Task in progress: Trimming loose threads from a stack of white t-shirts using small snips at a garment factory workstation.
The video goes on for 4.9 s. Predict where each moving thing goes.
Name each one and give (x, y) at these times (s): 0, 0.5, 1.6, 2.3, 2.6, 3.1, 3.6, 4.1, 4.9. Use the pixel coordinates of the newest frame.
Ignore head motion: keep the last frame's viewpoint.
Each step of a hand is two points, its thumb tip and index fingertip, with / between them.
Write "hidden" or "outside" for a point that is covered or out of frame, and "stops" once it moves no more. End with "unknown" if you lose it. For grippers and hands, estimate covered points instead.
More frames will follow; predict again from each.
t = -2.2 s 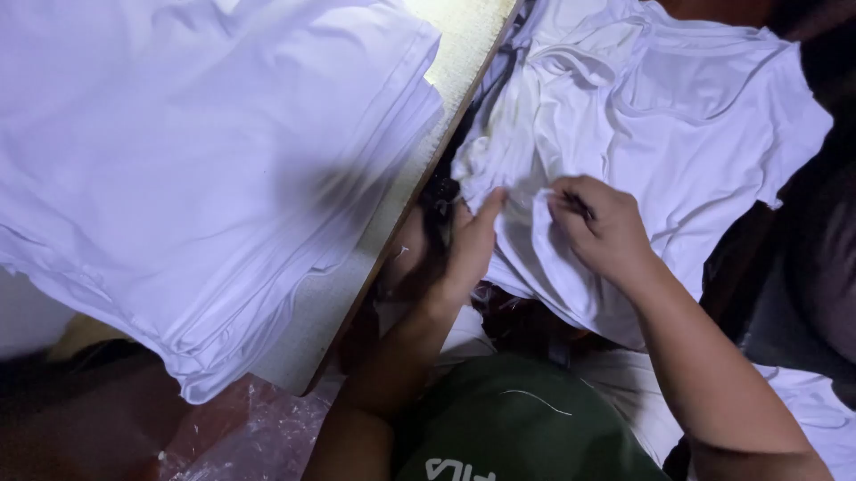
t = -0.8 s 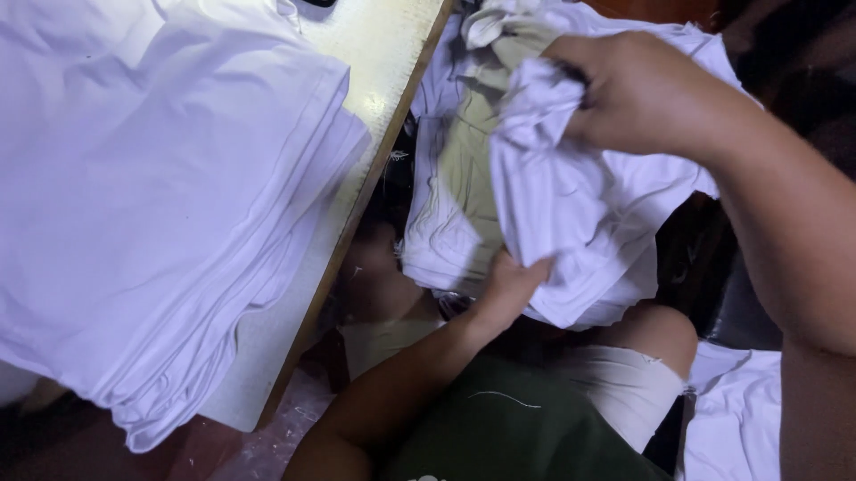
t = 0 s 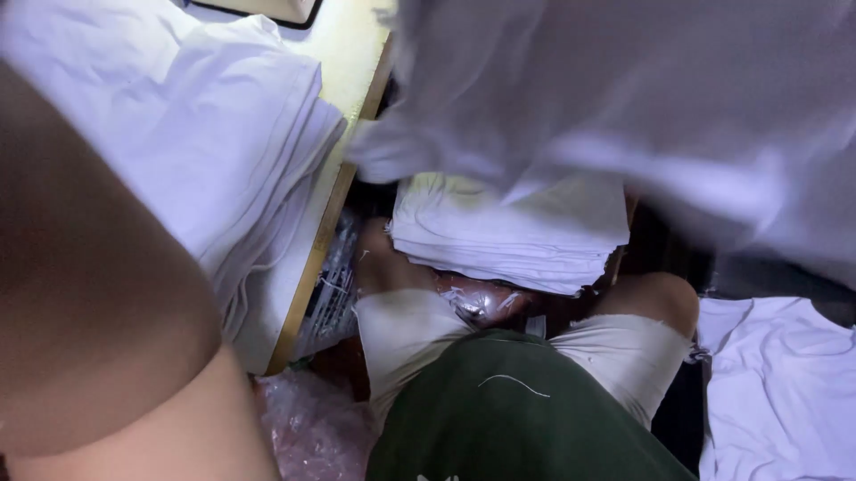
small black thread snips: hidden hidden hidden hidden (550, 258) (549, 277) (581, 241) (579, 240) (572, 216)
bundle of white t-shirts: (615, 100) (650, 125) (536, 161) (529, 165) (527, 162) (525, 158) (530, 146) stops
left hand: (496, 46)/outside (479, 43)/outside (398, 186)/(406, 165) (525, 248)/(520, 240) (519, 270)/(524, 254) (444, 267)/(454, 242) (538, 265)/(539, 250) (532, 253)/(526, 254) (532, 265)/(520, 255)

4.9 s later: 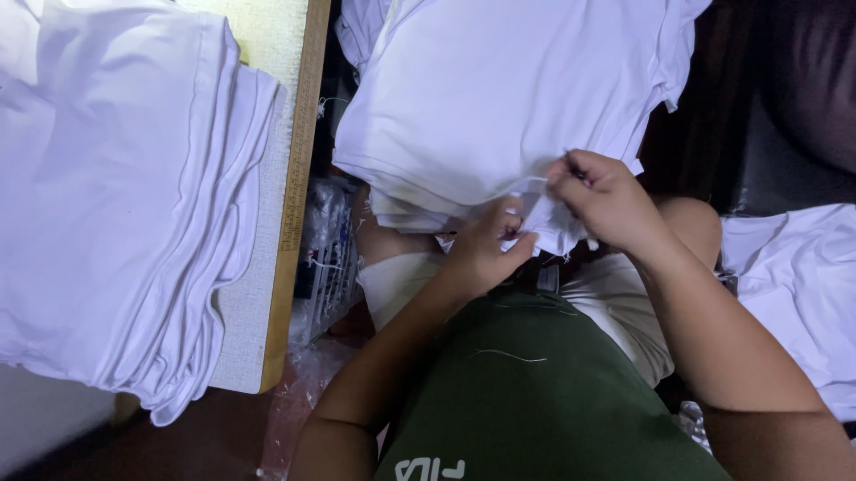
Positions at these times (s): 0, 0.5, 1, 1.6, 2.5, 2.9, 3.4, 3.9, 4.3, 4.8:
small black thread snips: (576, 170) (571, 208) (547, 229) (547, 226) (554, 232) (561, 219) (561, 206) (567, 203) stops
left hand: (533, 236)/(518, 226) (511, 203)/(506, 218) (510, 210)/(501, 223) (497, 203)/(495, 221) (501, 207)/(501, 227) (526, 231)/(513, 236) (523, 216)/(529, 201) (538, 220)/(533, 208) (517, 210)/(525, 221) (524, 215)/(528, 218)
right hand: (552, 177)/(547, 177) (538, 207)/(542, 206) (527, 233)/(523, 227) (535, 239)/(545, 211) (549, 245)/(556, 223) (538, 216)/(542, 202) (543, 204)/(540, 211) (547, 209)/(543, 214) (551, 207)/(547, 213) (550, 203)/(547, 210)

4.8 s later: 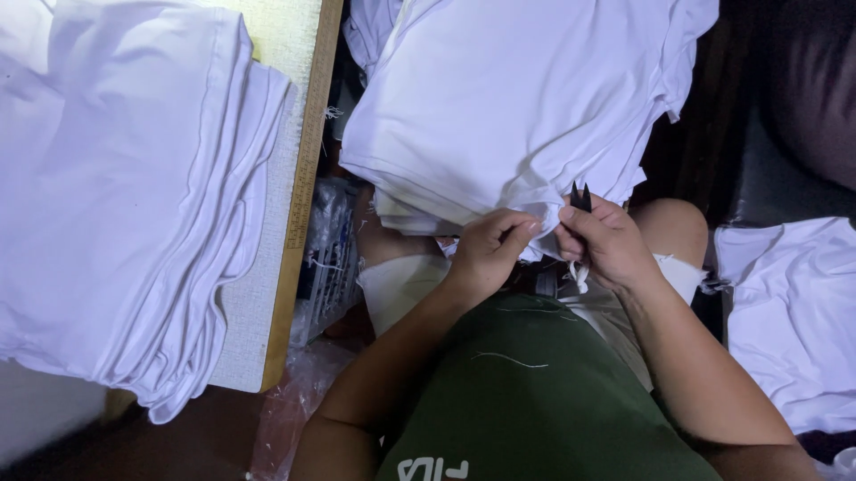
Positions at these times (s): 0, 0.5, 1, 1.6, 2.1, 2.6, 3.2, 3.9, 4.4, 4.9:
small black thread snips: (580, 206) (565, 246) (581, 227) (599, 206) (565, 216) (577, 215) (568, 228) (574, 218) (561, 245) (580, 232)
left hand: (534, 221)/(537, 223) (533, 214)/(540, 220) (538, 223)/(547, 221) (564, 260)/(549, 220) (485, 180)/(483, 171) (553, 234)/(544, 240) (550, 211)/(547, 232) (535, 198)/(529, 226) (533, 200)/(529, 225) (538, 210)/(533, 235)
right hand: (559, 209)/(556, 216) (570, 244)/(554, 259) (582, 214)/(571, 235) (575, 209)/(573, 211) (563, 226)/(567, 209) (559, 217)/(552, 196) (568, 231)/(567, 218) (566, 231)/(574, 209) (557, 250)/(563, 245) (560, 227)/(557, 235)

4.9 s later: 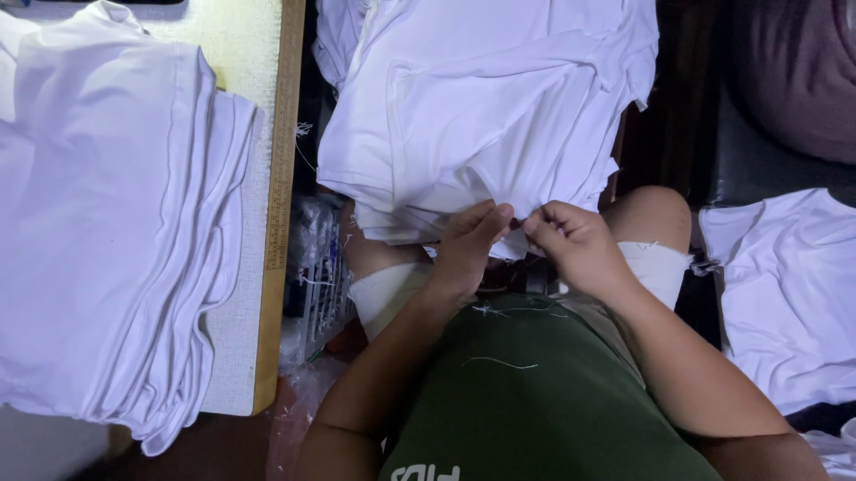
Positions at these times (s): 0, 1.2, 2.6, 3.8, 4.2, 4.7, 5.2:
small black thread snips: (551, 224) hidden (527, 212) (549, 204) (552, 205) (564, 186) (574, 188)
left hand: (507, 206)/(504, 231) (490, 194)/(492, 218) (495, 187)/(500, 206) (516, 207)/(523, 205) (515, 213)/(528, 197) (543, 225)/(523, 192) (519, 199)/(527, 206)
right hand: (531, 221)/(529, 229) (527, 268)/(535, 265) (528, 216)/(517, 198) (532, 204)/(533, 193) (524, 198)/(530, 198) (539, 194)/(540, 200) (552, 191)/(550, 197)

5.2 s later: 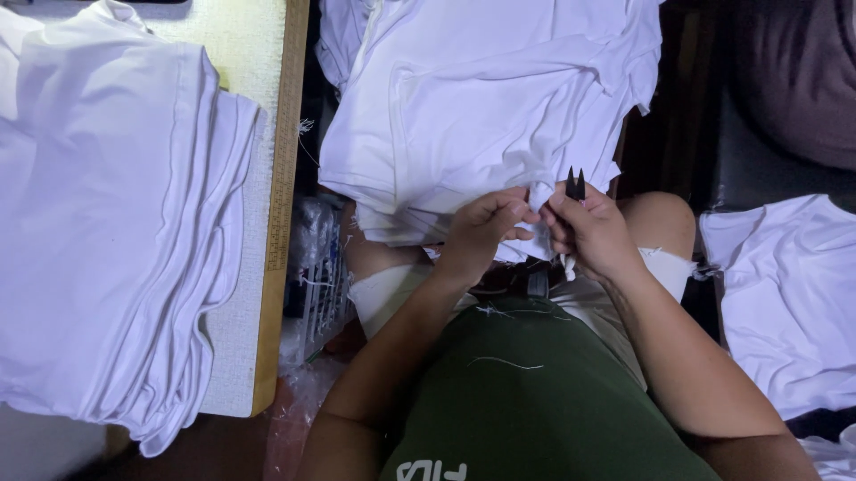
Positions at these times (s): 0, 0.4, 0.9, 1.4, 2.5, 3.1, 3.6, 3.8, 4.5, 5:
small black thread snips: (575, 192) (550, 241) (582, 208) (581, 189) (492, 87) (553, 230) (582, 212) (587, 229) (583, 234) (576, 231)
left hand: (520, 203)/(529, 210) (521, 208)/(526, 212) (523, 210)/(529, 215) (542, 227)/(526, 202) (512, 287)/(504, 294) (544, 273)/(532, 238) (518, 202)/(518, 223) (535, 208)/(521, 229) (538, 216)/(532, 248) (524, 206)/(520, 236)
right hand: (554, 195)/(551, 202) (547, 223)/(536, 241) (560, 206)/(562, 207) (553, 194)/(555, 198) (465, 98)/(458, 69) (533, 239)/(537, 233) (559, 211)/(553, 196) (565, 226)/(559, 216) (561, 237)/(560, 239) (566, 244)/(573, 215)

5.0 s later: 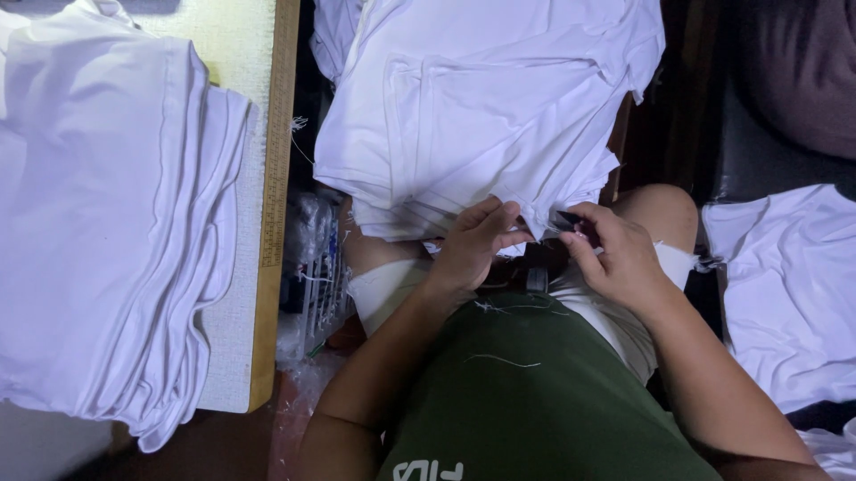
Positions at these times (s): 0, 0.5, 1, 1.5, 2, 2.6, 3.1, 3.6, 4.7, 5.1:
small black thread snips: (572, 222) (561, 221) (553, 285) (553, 240) (565, 230) (563, 229) (566, 229) (561, 225) (571, 218) (580, 202)
left hand: (519, 196)/(515, 227) (530, 208)/(521, 238) (523, 204)/(513, 232) (531, 208)/(512, 240) (523, 204)/(514, 230) (518, 205)/(513, 227) (522, 203)/(515, 230) (528, 214)/(521, 239) (546, 227)/(545, 232) (541, 216)/(546, 206)
right hand: (563, 235)/(570, 205) (550, 233)/(559, 208) (562, 299)/(555, 280) (556, 242)/(538, 224) (558, 245)/(571, 214) (556, 242)/(569, 219) (559, 237)/(567, 219) (557, 236)/(567, 215) (548, 218)/(554, 215) (561, 205)/(558, 214)

